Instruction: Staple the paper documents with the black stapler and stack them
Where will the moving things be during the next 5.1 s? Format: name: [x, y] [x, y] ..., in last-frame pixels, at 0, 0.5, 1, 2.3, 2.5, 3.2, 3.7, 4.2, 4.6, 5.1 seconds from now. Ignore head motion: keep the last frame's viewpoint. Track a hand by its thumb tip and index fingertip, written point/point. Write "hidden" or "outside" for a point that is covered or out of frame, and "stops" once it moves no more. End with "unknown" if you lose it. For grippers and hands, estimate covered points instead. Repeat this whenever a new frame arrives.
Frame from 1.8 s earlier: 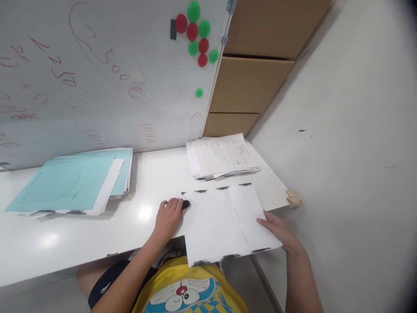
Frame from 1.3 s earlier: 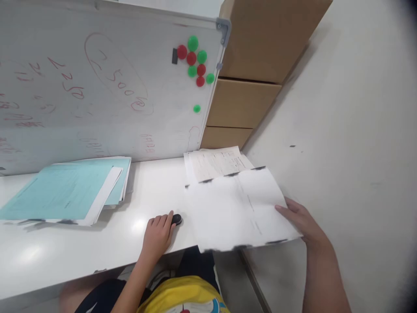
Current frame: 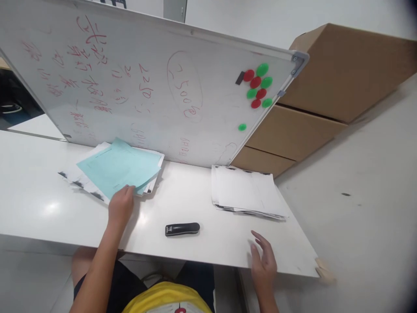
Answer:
black stapler: [182, 229] [182, 229] [182, 229] [182, 229] [182, 229] [190, 226] stops
light blue printed sheet: [119, 168] [171, 200] [198, 205] [227, 175] [231, 171] [196, 239] [200, 239] [197, 243] [193, 243] [196, 236]
white sheet with black edge marks: [81, 178] [81, 178] [110, 174] [212, 192] [223, 195] [243, 250] [247, 249] [245, 256] [237, 254] [231, 243]
left hand: [128, 196]/[136, 189] [160, 222]/[167, 209] [135, 199]/[139, 191] [177, 183]/[178, 179] [179, 190]/[181, 186] [192, 230]/[197, 219] [191, 231]/[197, 221] [192, 231]/[199, 221] [193, 230]/[200, 221] [192, 227]/[199, 218]
right hand: [254, 244]/[252, 233] [202, 215]/[204, 204] [222, 220]/[223, 211] [238, 202]/[239, 196] [257, 213]/[257, 210] [275, 255]/[269, 249] [281, 256]/[275, 250] [280, 260]/[273, 255] [273, 255]/[266, 250] [279, 241]/[278, 243]

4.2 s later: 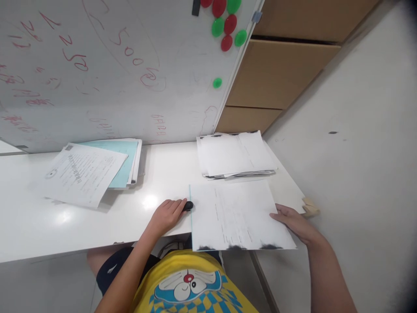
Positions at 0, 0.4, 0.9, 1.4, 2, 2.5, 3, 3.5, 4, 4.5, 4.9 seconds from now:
black stapler: [185, 206] [186, 206] [185, 205] [184, 206] [176, 211] stops
light blue printed sheet: [191, 220] [186, 222] [188, 214] [228, 173] [217, 183] [217, 183] [217, 183] [217, 183] [217, 183] [217, 183] hidden
white sheet with black edge marks: [238, 217] [231, 216] [226, 207] [233, 152] [227, 160] stops
white stamped document with QR code: [83, 174] [83, 174] [83, 174] [83, 174] [80, 179] [123, 178] [121, 187] [140, 173] [141, 176] [153, 172] [169, 163]
white stamped sheet with QR code: hidden hidden hidden hidden hidden hidden hidden [108, 194] [108, 183] [101, 181] [101, 181]
left hand: [184, 211]/[189, 200] [185, 209]/[190, 199] [182, 207]/[188, 197] [180, 209]/[186, 199] [93, 205]/[92, 190] [139, 212]/[141, 199] [108, 205]/[117, 203] [110, 202]/[116, 197] [108, 202]/[113, 200] [107, 204]/[127, 208] [121, 204]/[123, 216]
right hand: [268, 212]/[263, 208] [261, 209]/[256, 206] [267, 196]/[266, 198] [261, 147]/[260, 143] [225, 179]/[225, 172] [146, 192]/[147, 181] [151, 182]/[149, 180] [161, 179]/[161, 176] [161, 179]/[162, 176] [174, 178]/[176, 173] [193, 178]/[193, 169]

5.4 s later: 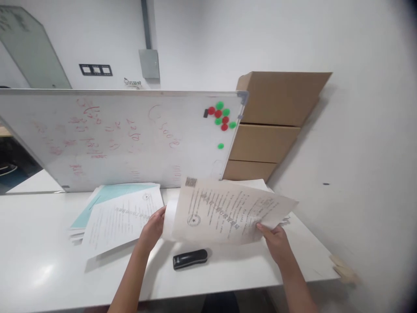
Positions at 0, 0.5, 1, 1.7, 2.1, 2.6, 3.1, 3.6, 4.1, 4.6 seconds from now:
black stapler: [190, 258] [190, 258] [190, 258] [200, 254] [201, 254] [201, 255] [192, 259] stops
white stamped document with QR code: [228, 211] [232, 220] [248, 227] [266, 283] [257, 280] [248, 274] [250, 200] stops
white stamped sheet with QR code: [121, 219] [121, 219] [121, 219] [121, 219] [121, 219] [121, 219] [121, 219] [127, 220] [171, 218] [214, 224]
light blue printed form: [108, 196] [108, 196] [108, 196] [108, 196] [108, 196] [108, 196] [108, 196] [108, 196] [108, 196] [127, 214]
left hand: [164, 213]/[174, 208] [194, 214]/[192, 211] [200, 214]/[198, 217] [209, 256]/[208, 251] [210, 256]/[210, 247] [207, 256]/[211, 246] [166, 252]/[170, 237] [138, 240]/[141, 231] [143, 235]/[141, 223] [127, 235]/[135, 228]
right hand: [256, 222]/[255, 217] [266, 231]/[269, 225] [280, 244]/[282, 241] [291, 267]/[290, 266] [281, 261]/[278, 259] [275, 252]/[271, 253] [269, 191]/[270, 192] [240, 211]/[245, 200] [193, 229]/[198, 213] [237, 247]/[243, 234]

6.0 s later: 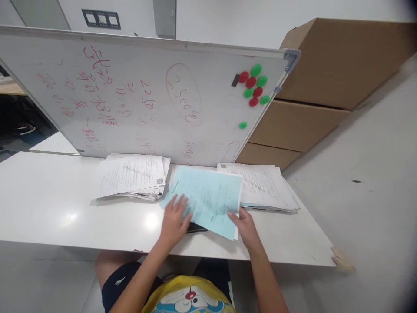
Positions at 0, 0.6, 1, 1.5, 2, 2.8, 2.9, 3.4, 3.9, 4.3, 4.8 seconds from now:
black stapler: [195, 229] [195, 229] [195, 229] [201, 224] [203, 223] [206, 225] [206, 225] [207, 223] [192, 230] stops
light blue printed form: [204, 200] [200, 198] [222, 197] [255, 238] [262, 243] [252, 248] [251, 247] [269, 219] [253, 185] [252, 191] [252, 191]
white stamped document with QR code: [132, 175] [132, 175] [132, 175] [132, 175] [132, 175] [132, 175] [132, 175] [132, 175] [132, 175] [131, 178] [146, 189]
left hand: [190, 214]/[188, 197] [168, 191]/[166, 181] [172, 194]/[173, 187] [202, 227]/[206, 217] [203, 227]/[207, 216] [205, 228]/[211, 220] [204, 228]/[210, 220] [201, 226]/[209, 216] [159, 202]/[161, 190] [153, 197]/[154, 196] [151, 210]/[159, 202]
right hand: [228, 211]/[226, 205] [229, 197]/[230, 189] [249, 206]/[245, 202] [282, 238]/[277, 235] [290, 248]/[285, 245] [279, 250]/[273, 247] [279, 250]/[273, 247] [305, 216]/[297, 212] [281, 186]/[291, 176] [214, 195]/[212, 190] [173, 186]/[173, 184]

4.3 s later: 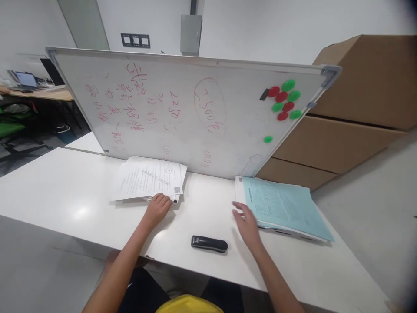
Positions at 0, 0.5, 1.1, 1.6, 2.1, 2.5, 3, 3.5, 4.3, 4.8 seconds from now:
black stapler: [209, 243] [209, 243] [209, 243] [209, 243] [209, 243] [209, 243] [218, 238] [218, 240] [203, 239] [196, 240]
white stamped document with QR code: [150, 180] [163, 193] [228, 211] [238, 212] [236, 211] [285, 237] [295, 282] [281, 286] [297, 213] [291, 208]
white printed sheet: hidden [151, 176] [151, 176] [151, 176] [151, 176] [151, 176] [151, 176] [151, 176] [151, 176] [157, 191]
left hand: [169, 202]/[170, 201] [166, 215]/[175, 208] [152, 203]/[160, 195] [190, 197]/[187, 186] [192, 211]/[191, 204] [213, 225]/[216, 219] [220, 243]/[227, 232] [219, 241]/[227, 234] [197, 236]/[207, 230] [165, 210]/[174, 206]
right hand: [233, 209]/[231, 203] [190, 193]/[190, 191] [262, 223]/[259, 219] [275, 219]/[272, 216] [270, 223]/[274, 219] [334, 249]/[330, 242] [329, 284]/[324, 278] [312, 279]/[305, 271] [333, 223]/[328, 218] [277, 217]/[277, 210]

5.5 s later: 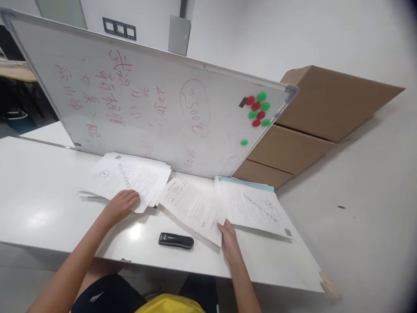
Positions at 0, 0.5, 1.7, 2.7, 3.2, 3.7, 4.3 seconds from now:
black stapler: [177, 240] [177, 240] [177, 240] [177, 240] [177, 240] [185, 240] [183, 239]
white printed sheet: [193, 207] [191, 206] [217, 222] hidden hidden hidden hidden
white stamped sheet with watermark: [124, 180] [130, 174] [205, 193] [240, 211] [255, 238] [244, 270] [251, 272]
left hand: [131, 202]/[140, 202] [135, 195]/[145, 189] [206, 227]/[216, 225] [189, 197]/[189, 191] [193, 230]/[194, 222] [187, 241]/[195, 234] [186, 241]/[194, 233]
right hand: [217, 222]/[218, 212] [216, 224]/[217, 212] [222, 216]/[215, 210] [250, 229]/[247, 224] [280, 247]/[275, 242] [265, 267]/[259, 258] [269, 269]/[265, 259]

